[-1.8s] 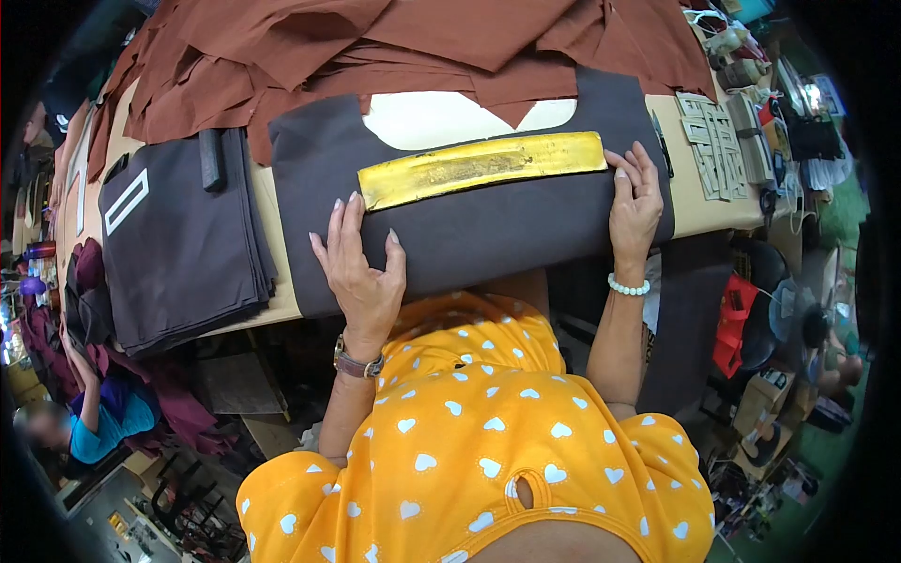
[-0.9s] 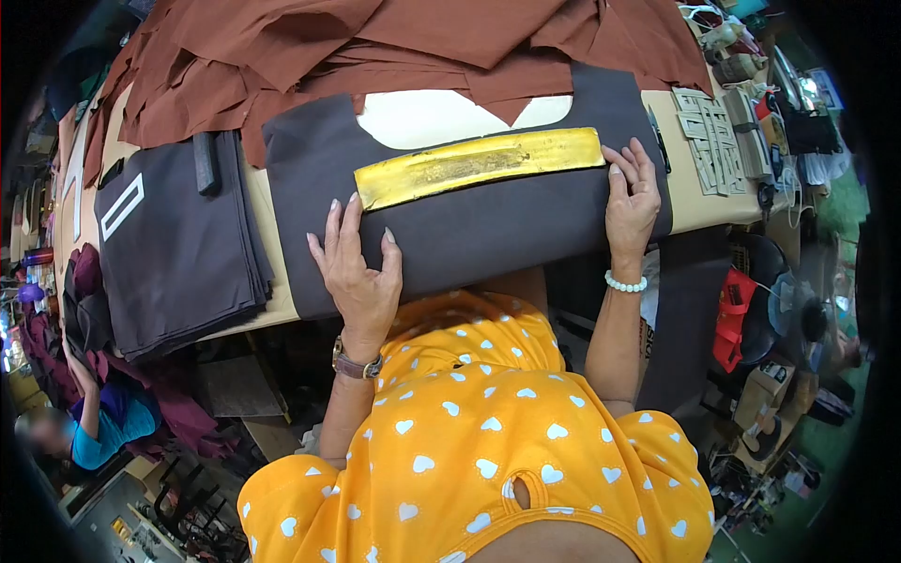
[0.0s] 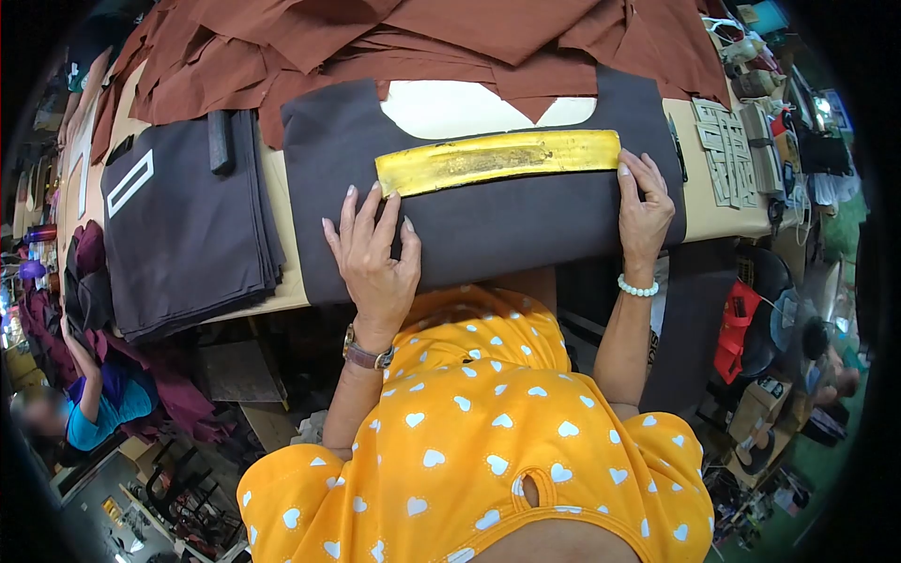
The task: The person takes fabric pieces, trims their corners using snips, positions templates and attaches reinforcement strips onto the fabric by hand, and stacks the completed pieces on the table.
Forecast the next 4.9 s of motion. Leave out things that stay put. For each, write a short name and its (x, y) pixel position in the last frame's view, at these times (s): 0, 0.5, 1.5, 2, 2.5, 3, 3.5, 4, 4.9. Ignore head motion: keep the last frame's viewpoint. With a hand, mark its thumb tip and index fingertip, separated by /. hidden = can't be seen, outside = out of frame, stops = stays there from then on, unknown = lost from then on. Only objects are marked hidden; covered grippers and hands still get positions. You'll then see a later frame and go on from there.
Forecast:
white slotted reinforcement strip: hidden hidden (756, 187) (523, 205) (508, 201) (513, 199) stops
left hand: (403, 229)/(397, 195) (422, 222)/(421, 182) (444, 203)/(440, 181) (403, 184)/(405, 142) (430, 212)/(412, 141) (434, 211)/(416, 143) (432, 213)/(419, 142) (434, 234)/(457, 209) (434, 259)/(452, 212)
right hand: (623, 168)/(624, 154) (611, 173)/(618, 157) (746, 206)/(754, 204) (604, 190)/(612, 151) (588, 188)/(600, 157) (586, 188)/(610, 164) (583, 187)/(612, 165) (559, 205)/(580, 187) (587, 202)/(624, 173)

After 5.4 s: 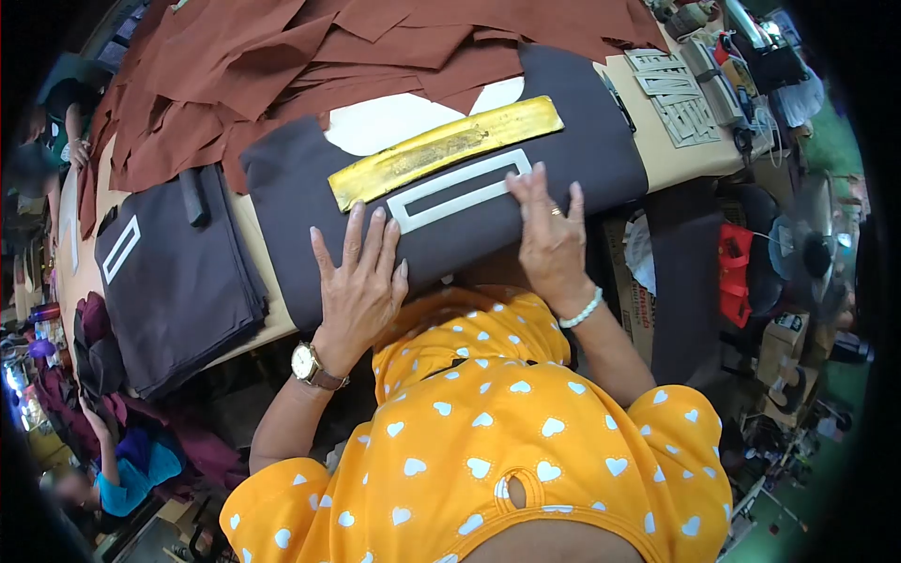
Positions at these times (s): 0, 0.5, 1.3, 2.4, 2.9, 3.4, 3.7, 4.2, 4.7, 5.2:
yellow ruler template: (446, 146) (441, 145) (640, 86) stops
white slotted reinforcement strip: (459, 189) (459, 189) (459, 189) (142, 248) (134, 238) (135, 239) (133, 243) (133, 243) (129, 248) (125, 249)
dark grey fabric panel: (450, 222) (450, 222) (455, 200) (165, 299) (155, 298) (178, 277) (174, 278) stops
dark metal weight bar: (193, 197) (193, 197) (193, 197) hidden hidden hidden hidden (192, 105) (189, 131) (189, 200)
left hand: (394, 266)/(393, 226) (312, 221)/(268, 205) (309, 227)/(284, 213) (96, 295)/(69, 308) (97, 285)/(69, 294) (148, 213)/(130, 211) (142, 218)/(130, 211) (148, 214)/(130, 213) (163, 209)/(129, 213) (162, 212)/(128, 213)
right hand: (533, 210)/(534, 164) (445, 167)/(435, 116) (609, 79)/(624, 61) (196, 93)/(188, 96) (171, 141)/(146, 130) (208, 153)/(208, 150) (188, 179)/(190, 167) (153, 115)/(168, 94) (152, 143)/(171, 94) (296, 326)/(265, 300)

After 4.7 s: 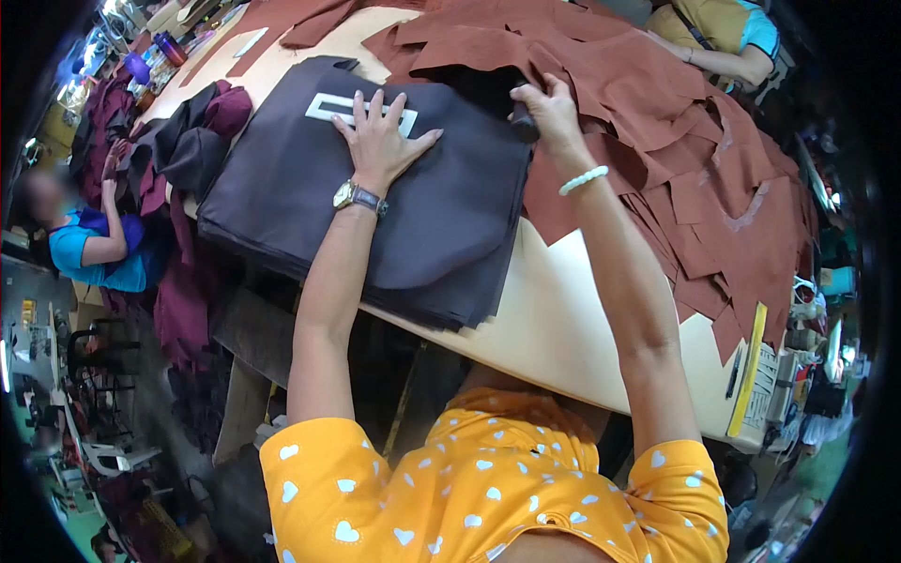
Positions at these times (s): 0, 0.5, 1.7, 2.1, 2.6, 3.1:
dark metal weight bar: (524, 115) (470, 160) stops
dark grey fabric panel: hidden hidden (689, 486) (676, 488) (777, 420) (688, 330)
left hand: (436, 134)/(402, 95) (432, 135)/(400, 92) (436, 149)/(419, 116) (436, 148)/(419, 116) (513, 172)/(512, 124) (599, 287)/(605, 228)
right hand: (513, 92)/(544, 75) (486, 359)/(487, 321) (678, 475)/(678, 473) (684, 521)/(673, 520) (771, 371)/(760, 370) (642, 360)/(658, 340)

